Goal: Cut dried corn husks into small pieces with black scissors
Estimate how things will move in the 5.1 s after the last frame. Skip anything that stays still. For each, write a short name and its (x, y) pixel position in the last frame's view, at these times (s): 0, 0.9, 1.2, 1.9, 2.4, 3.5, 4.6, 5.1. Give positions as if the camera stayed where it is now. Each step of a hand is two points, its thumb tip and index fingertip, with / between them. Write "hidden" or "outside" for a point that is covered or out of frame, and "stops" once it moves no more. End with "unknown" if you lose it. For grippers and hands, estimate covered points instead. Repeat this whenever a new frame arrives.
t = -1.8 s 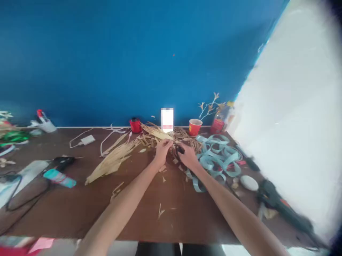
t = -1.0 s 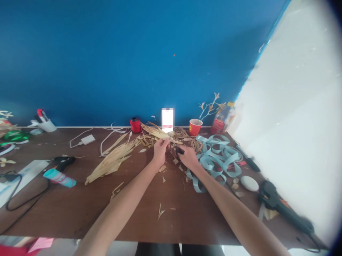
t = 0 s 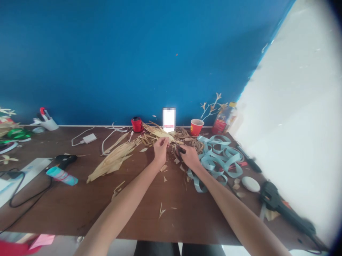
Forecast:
black scissors: (181, 149) (180, 148) (181, 148) (180, 149) (180, 149) (186, 144) (179, 149) (178, 150)
small dried corn husk piece: (166, 141) (173, 142) (173, 142) (172, 142) (171, 142) (177, 143) (169, 142) (169, 142)
left hand: (169, 138)/(169, 140) (176, 142)/(172, 141) (176, 141)/(173, 143) (174, 140)/(174, 144) (174, 140)/(173, 144) (177, 144)/(177, 143) (171, 138)/(170, 143) (171, 138)/(171, 143)
right hand: (181, 152)/(177, 151) (180, 151)/(177, 148) (179, 151)/(177, 148) (179, 152)/(176, 148) (179, 152)/(176, 151) (184, 147)/(184, 140) (179, 153)/(177, 148) (179, 154)/(176, 148)

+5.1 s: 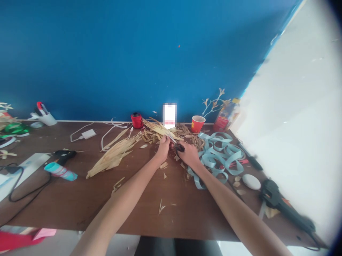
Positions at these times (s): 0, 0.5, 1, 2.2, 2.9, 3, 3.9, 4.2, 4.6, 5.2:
black scissors: (178, 146) (178, 146) (179, 147) (187, 140) (187, 143) (186, 142) (181, 146) stops
small dried corn husk piece: (169, 139) (169, 138) (168, 138) (178, 139) (177, 140) (177, 139) (171, 138) stops
left hand: (171, 135)/(171, 139) (172, 135)/(171, 140) (171, 136)/(170, 139) (178, 141)/(178, 140) (179, 139)/(178, 142) (178, 139)/(177, 142) (173, 135)/(171, 139) stops
right hand: (180, 151)/(177, 145) (180, 150)/(176, 145) (181, 150)/(177, 144) (184, 143)/(185, 136) (183, 145)/(183, 139) (183, 145)/(183, 139) (181, 149)/(178, 144) (180, 149)/(178, 144) stops

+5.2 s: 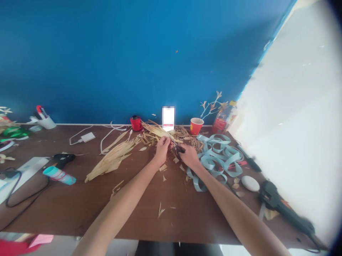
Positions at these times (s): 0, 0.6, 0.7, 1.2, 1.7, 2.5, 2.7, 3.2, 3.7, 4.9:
black scissors: (180, 149) (179, 149) (179, 149) (179, 149) (183, 145) (182, 145) (182, 146) (181, 147) (180, 148) (188, 143)
small dried corn husk piece: (169, 139) (168, 139) (168, 139) (168, 139) (171, 141) (176, 141) (177, 141) (173, 141) (172, 140) (179, 144)
left hand: (172, 137)/(170, 142) (170, 137)/(170, 141) (170, 137)/(170, 141) (171, 137)/(170, 141) (172, 138)/(171, 141) (177, 141)/(176, 142) (179, 143)/(178, 145) (174, 140)/(174, 142) (174, 140)/(174, 142) (179, 145)/(180, 148)
right hand: (180, 152)/(176, 149) (180, 152)/(175, 148) (180, 152)/(175, 148) (181, 153)/(175, 148) (182, 148)/(179, 144) (181, 149)/(179, 144) (182, 149)/(178, 145) (181, 150)/(177, 146) (179, 151)/(176, 147) (183, 144)/(184, 139)

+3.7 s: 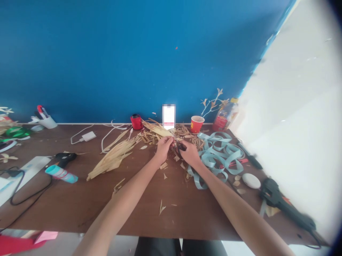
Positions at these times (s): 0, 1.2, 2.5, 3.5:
black scissors: (181, 146) (188, 141) (187, 141) (190, 140)
small dried corn husk piece: (173, 139) (179, 142) stops
left hand: (174, 138)/(174, 140) (179, 143)/(180, 146) stops
right hand: (180, 149)/(177, 145) (183, 142)/(185, 137) (183, 144)/(185, 137) (186, 142)/(189, 135)

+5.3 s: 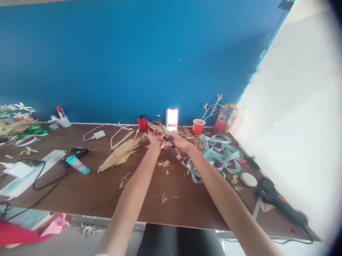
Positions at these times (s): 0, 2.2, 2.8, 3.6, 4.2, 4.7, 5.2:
black scissors: (168, 138) (181, 130) stops
right hand: (163, 146)/(161, 140) (174, 130)/(177, 126) (177, 137)/(175, 130) (178, 136)/(176, 129) (181, 137)/(175, 131) stops

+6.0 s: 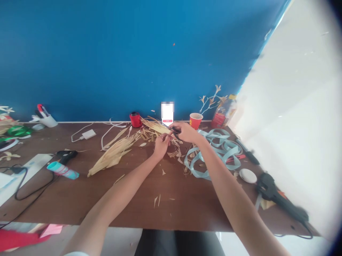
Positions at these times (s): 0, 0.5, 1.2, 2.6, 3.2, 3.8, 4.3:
small dried corn husk piece: (168, 135) (167, 135) (168, 134) (170, 137) (170, 137) (168, 133) (130, 172)
left hand: (169, 136)/(171, 140) (171, 134)/(172, 141) (170, 133)/(173, 136) (172, 136)/(173, 141) (172, 136)/(173, 141) (169, 135)/(170, 137) (140, 146)/(142, 143)
right hand: (178, 135)/(167, 129) (176, 135)/(167, 129) (174, 133)/(168, 126) (177, 134)/(168, 125) (178, 134)/(168, 125) (178, 131)/(171, 124) (177, 130)/(175, 124)

